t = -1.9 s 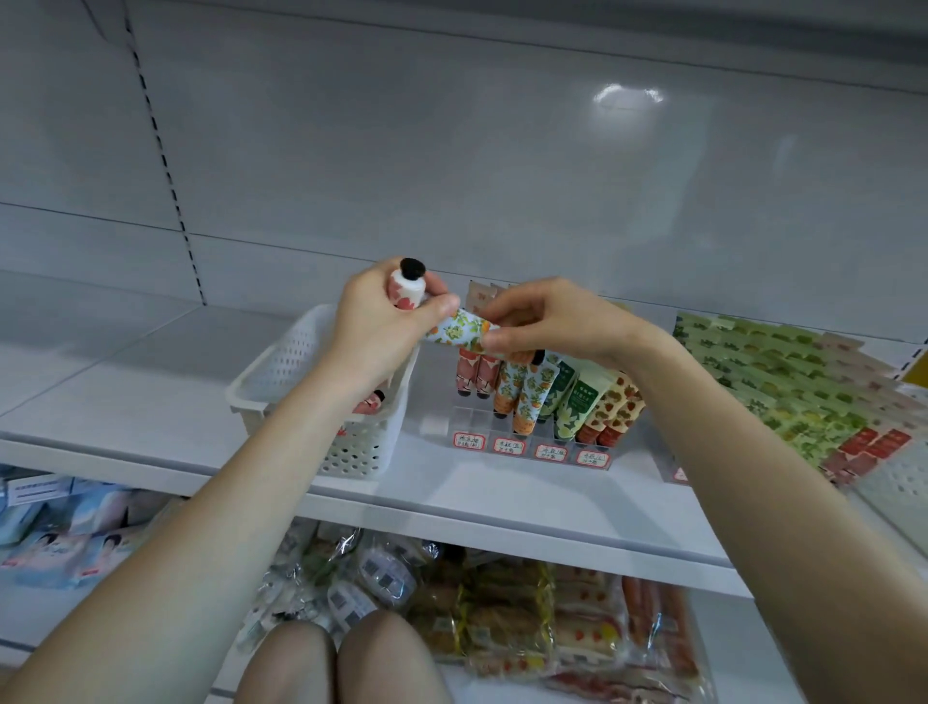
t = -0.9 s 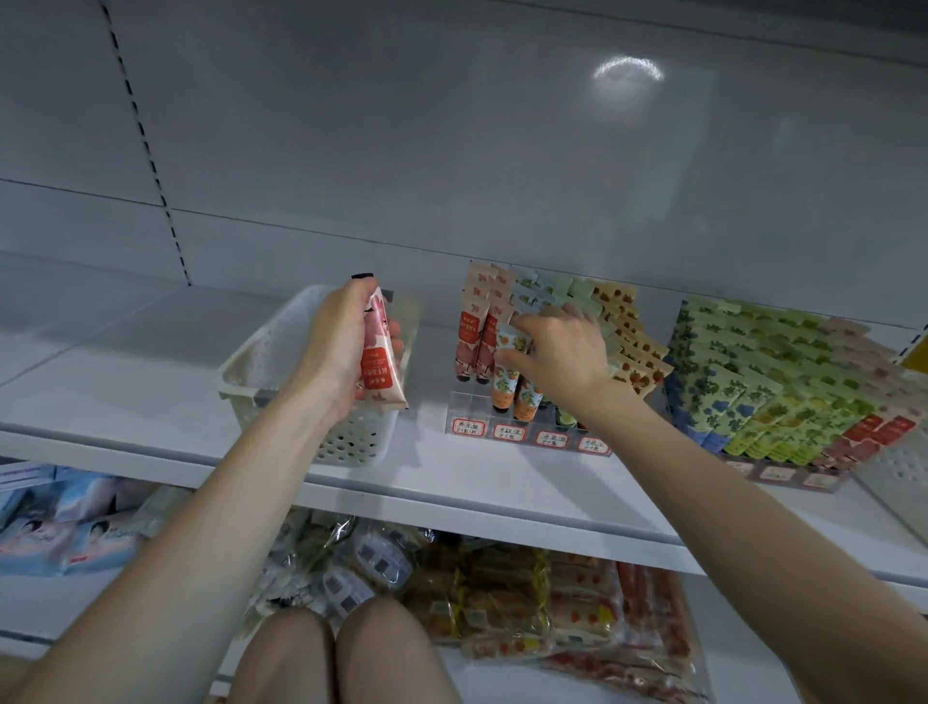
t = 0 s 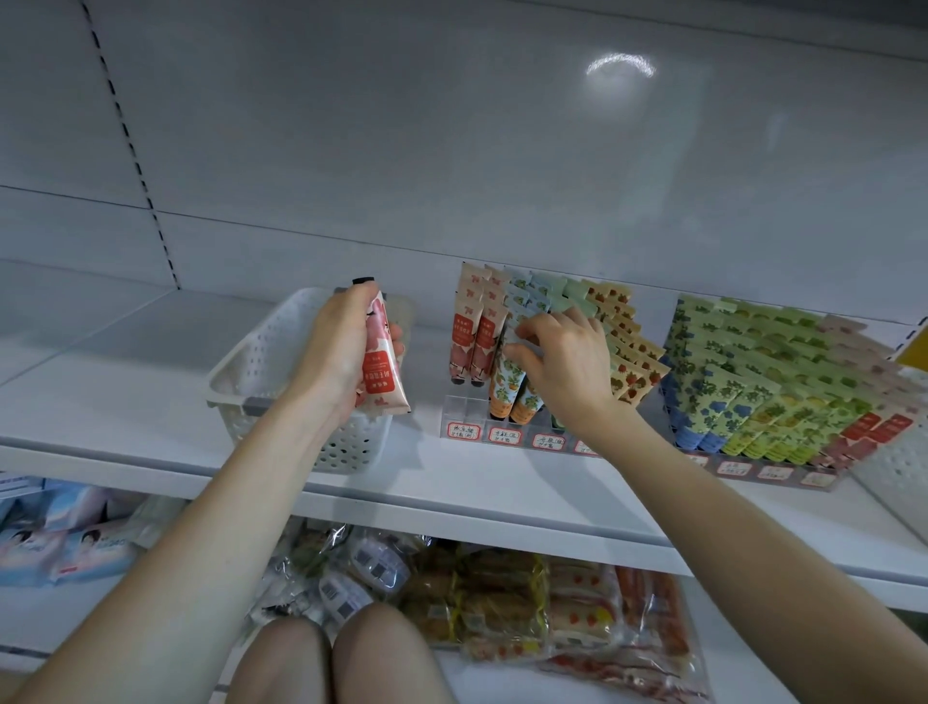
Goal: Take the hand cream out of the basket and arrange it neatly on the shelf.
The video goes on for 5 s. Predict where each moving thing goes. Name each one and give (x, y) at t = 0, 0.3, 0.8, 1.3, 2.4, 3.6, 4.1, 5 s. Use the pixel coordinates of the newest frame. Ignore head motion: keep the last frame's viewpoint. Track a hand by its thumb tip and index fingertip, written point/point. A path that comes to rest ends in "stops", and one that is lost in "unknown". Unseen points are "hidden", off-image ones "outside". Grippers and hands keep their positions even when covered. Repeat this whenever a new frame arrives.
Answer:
pink hand cream tube: (378, 350) (382, 351) (388, 350) (391, 351) (409, 363) (408, 360) (426, 336) (485, 355)
left hand: (374, 282)/(385, 300) (378, 282)/(390, 300) (386, 283)/(398, 301) (388, 282)/(401, 301) (408, 297)/(418, 312) (407, 294)/(418, 306) (413, 271)/(406, 271) (452, 450)/(433, 437)
right hand: (511, 334)/(521, 333) (511, 328)/(517, 338) (511, 330)/(516, 334) (517, 329)/(516, 334) (563, 332)/(571, 339) (550, 342)/(557, 355) (464, 354)/(468, 352) (495, 304)/(503, 324)

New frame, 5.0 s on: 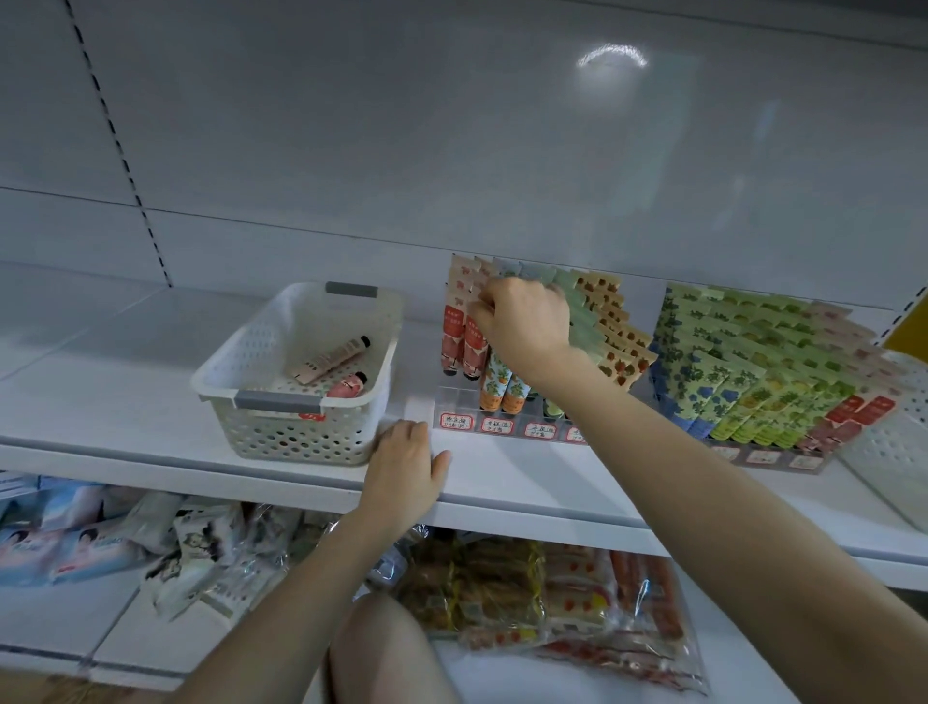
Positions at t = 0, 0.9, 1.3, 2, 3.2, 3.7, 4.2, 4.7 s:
pink hand cream tube: (331, 360) (331, 360) (331, 360) (331, 360) (320, 331) (319, 335) (327, 235) (406, 294)
pink hand cream tube: (310, 415) (310, 415) (310, 415) (310, 415) hidden (345, 416) (308, 391) (326, 320)
pink hand cream tube: (342, 390) (342, 390) (342, 390) (342, 390) (341, 393) (352, 400) (329, 358) (284, 244)
left hand: (445, 441)/(426, 428) (447, 436)/(429, 429) (446, 437)/(429, 432) (448, 436)/(433, 432) (337, 423)/(321, 407) (337, 429)/(333, 414) (337, 398)/(323, 383) (358, 287)/(335, 254)
right hand: (484, 294)/(492, 314) (479, 303)/(487, 297) (475, 303)/(490, 304) (481, 291)/(497, 301) (346, 321)/(343, 337) (328, 338)/(331, 339) (334, 221)/(347, 218) (420, 287)/(411, 289)

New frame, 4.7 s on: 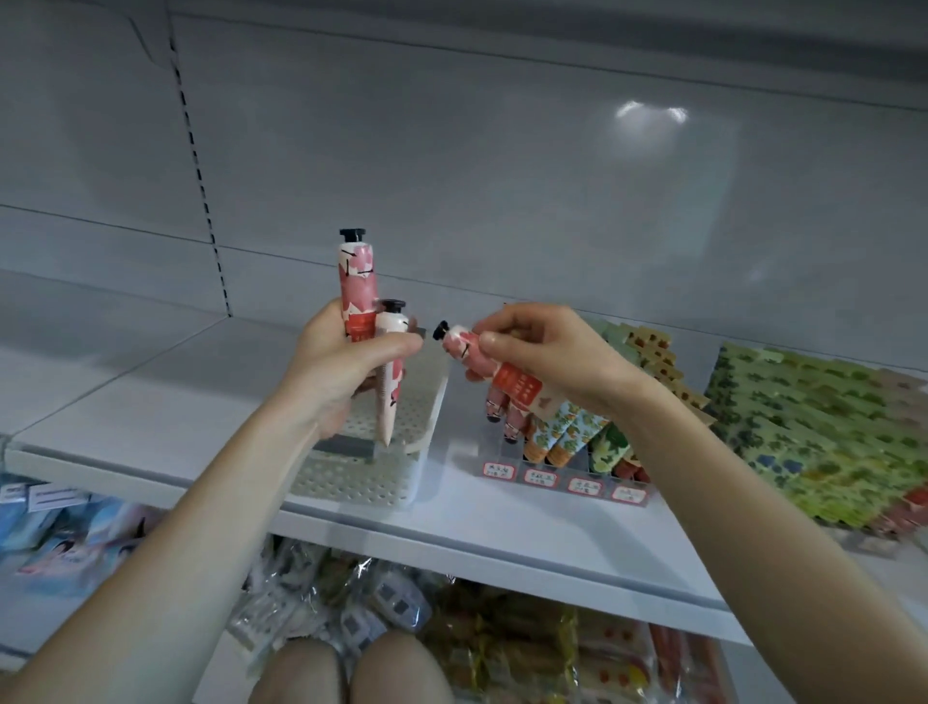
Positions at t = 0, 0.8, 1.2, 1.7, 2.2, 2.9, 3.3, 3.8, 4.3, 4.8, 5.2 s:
pink hand cream tube: (493, 369) (562, 353) (527, 401) (507, 405) (505, 402) (521, 413) stops
pink hand cream tube: (390, 370) (454, 408) (465, 459) (455, 458) (460, 450) (475, 423) (497, 358) (531, 421) stops
pink hand cream tube: (358, 298) (404, 341) (423, 395) (412, 396) (416, 389) (403, 363) (399, 345) (448, 430) (456, 428) stops
left hand: (421, 339)/(403, 307) (469, 364)/(450, 358) (481, 419)/(463, 404) (468, 416)/(452, 402) (472, 411)/(458, 395) (456, 372)/(434, 340) (453, 328)/(435, 328) (476, 445)/(465, 425) (482, 443)/(471, 424) (488, 440)/(478, 417) (490, 441)/(481, 417)
right hand: (481, 342)/(471, 343) (573, 323)/(563, 324) (531, 352)/(543, 369) (510, 347)/(514, 346) (511, 347)/(502, 346) (532, 318)/(533, 334) (527, 366)/(534, 374) (541, 393)/(567, 413) (546, 376)/(536, 379) (525, 365)/(529, 378) (528, 368)/(534, 382)

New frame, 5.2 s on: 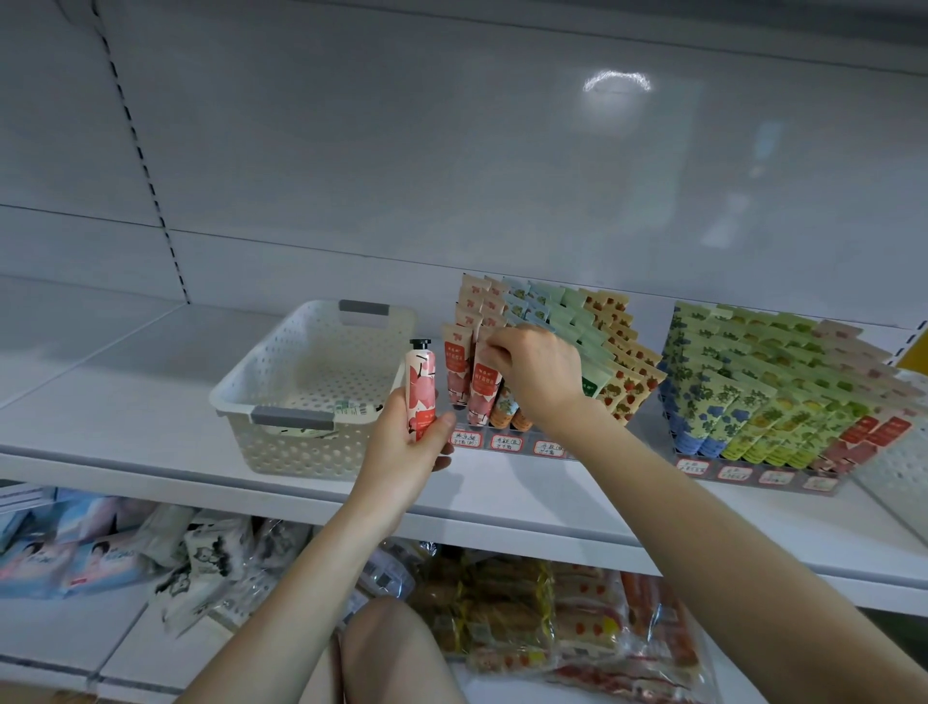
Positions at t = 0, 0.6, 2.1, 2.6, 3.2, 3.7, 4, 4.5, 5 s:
pink hand cream tube: (420, 393) (423, 393) (424, 393) (451, 392) (469, 386) (468, 368) (461, 379) stops
left hand: (449, 407)/(440, 384) (451, 406)/(442, 387) (455, 407)/(443, 385) (476, 417)/(468, 398) (469, 358)/(446, 334) (443, 477)/(433, 466) (442, 469)/(427, 488) stops
right hand: (486, 335)/(495, 349) (498, 335)/(499, 346) (502, 333)/(500, 341) (470, 329)/(464, 328) (458, 351)/(461, 341) (488, 340)/(492, 349) (478, 354)/(483, 368) (488, 351)/(472, 361) (478, 350)/(492, 366)

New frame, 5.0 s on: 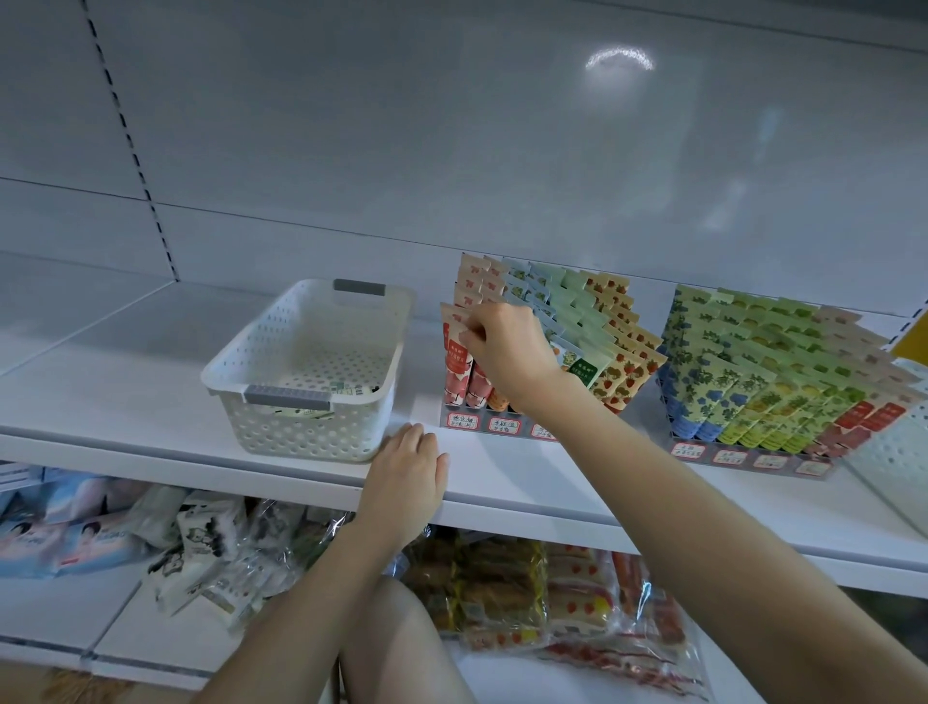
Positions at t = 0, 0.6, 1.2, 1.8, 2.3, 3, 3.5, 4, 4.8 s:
green hand cream tube: hidden hidden hidden (346, 398) (329, 293) (518, 302) (639, 335) (652, 364) (626, 378)
left hand: (438, 448)/(427, 466) (438, 450)/(424, 471) (364, 323)/(356, 323) (287, 409)/(292, 405) (330, 329)/(313, 337) (484, 457)/(468, 424) (476, 483)/(455, 461) (483, 452)/(472, 432) (529, 356)/(551, 332)
right hand: (478, 330)/(492, 347) (468, 311)/(484, 334) (398, 273)/(393, 276) (356, 414)/(374, 387) (332, 268)/(330, 245) (537, 244)/(552, 257) (659, 337)/(628, 350) (653, 369)/(632, 373) (611, 372)/(623, 347)

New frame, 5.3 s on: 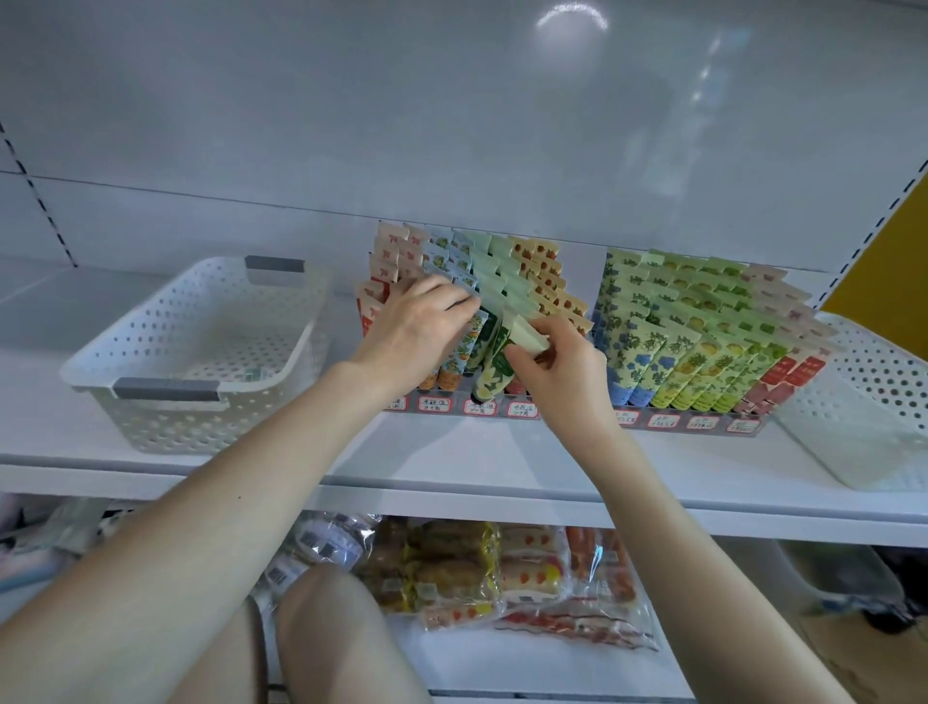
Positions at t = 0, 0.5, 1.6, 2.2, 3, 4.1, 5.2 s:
pink hand cream tube: (370, 315) (370, 315) (370, 315) (370, 315) (378, 368) (375, 356) (373, 340)
green hand cream tube: (505, 359) (483, 351) (472, 351) (466, 355) (466, 355) (466, 355) hidden
left hand: (445, 328)/(466, 302) (462, 315)/(468, 304) (460, 317)/(467, 311) (464, 317)/(466, 304) (380, 303)/(387, 277) (380, 289)/(379, 297) (372, 302)/(378, 302)
right hand: (515, 342)/(520, 328) (516, 319)/(520, 340) (496, 308)/(484, 315) (512, 306)/(509, 287) (392, 338)/(406, 318) (417, 273)/(414, 262) (407, 337)/(399, 337)

